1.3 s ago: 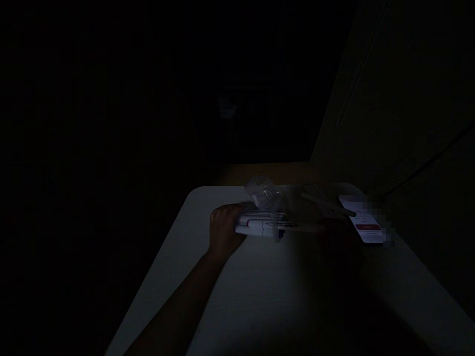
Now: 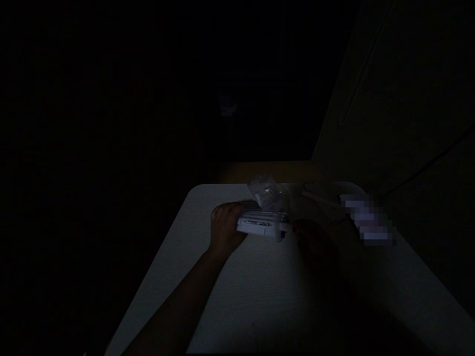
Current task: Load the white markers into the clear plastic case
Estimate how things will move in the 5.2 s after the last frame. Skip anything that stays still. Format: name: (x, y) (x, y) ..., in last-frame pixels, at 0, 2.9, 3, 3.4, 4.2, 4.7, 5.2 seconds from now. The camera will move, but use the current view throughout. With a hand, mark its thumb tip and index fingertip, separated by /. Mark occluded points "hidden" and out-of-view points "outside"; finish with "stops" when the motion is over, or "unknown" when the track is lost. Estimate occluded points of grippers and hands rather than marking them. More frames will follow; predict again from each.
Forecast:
white marker: (330, 203) hidden hidden (335, 195) (323, 211) (320, 213) (296, 213)

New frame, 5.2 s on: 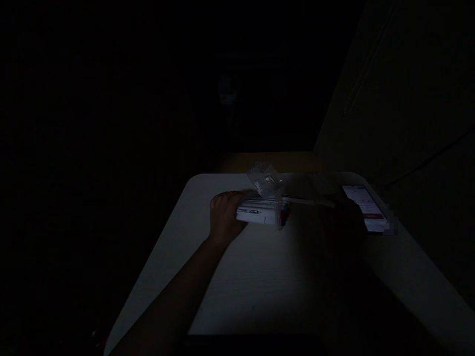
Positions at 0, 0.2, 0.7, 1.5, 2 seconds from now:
white marker: (298, 201) (290, 200) (282, 200) (270, 199) (259, 199)
right hand: (321, 206)/(323, 197) (320, 206)/(317, 196) (315, 208)/(311, 196) (302, 214)/(302, 189) (288, 222)/(297, 194)

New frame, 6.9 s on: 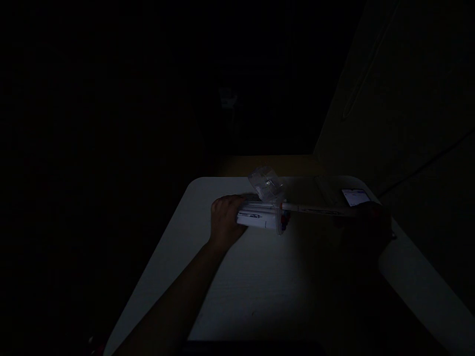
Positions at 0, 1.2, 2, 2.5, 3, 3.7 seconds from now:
white marker with orange tip: (321, 211) (304, 207) (291, 206) (279, 206) (270, 205) (257, 205)
right hand: (360, 205)/(354, 209) (324, 208)/(336, 203) (324, 209)/(317, 201) (314, 210)/(305, 204) (306, 217)/(300, 201) (299, 224)/(286, 206)

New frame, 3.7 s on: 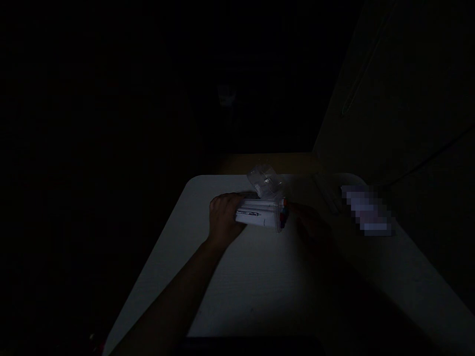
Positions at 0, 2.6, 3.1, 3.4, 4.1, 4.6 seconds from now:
white marker with blue tip: hidden (328, 207) (318, 207) (312, 207) (298, 207) (285, 206)
right hand: (296, 221)/(283, 203) (366, 197)/(359, 200) unknown

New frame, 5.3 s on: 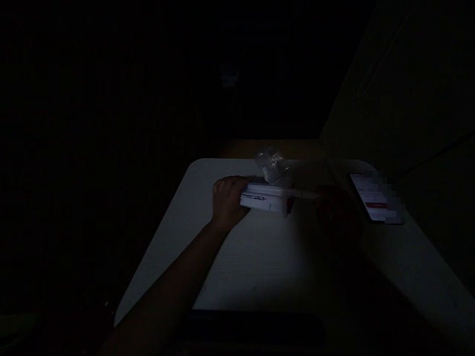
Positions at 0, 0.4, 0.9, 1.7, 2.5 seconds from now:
white marker with blue tip: (281, 191) (278, 191) (274, 191) (265, 188) (258, 187)
right hand: (316, 202)/(310, 189) (316, 203)/(311, 198) (313, 206)/(304, 193) (300, 211)/(298, 180) (285, 221)/(296, 184)

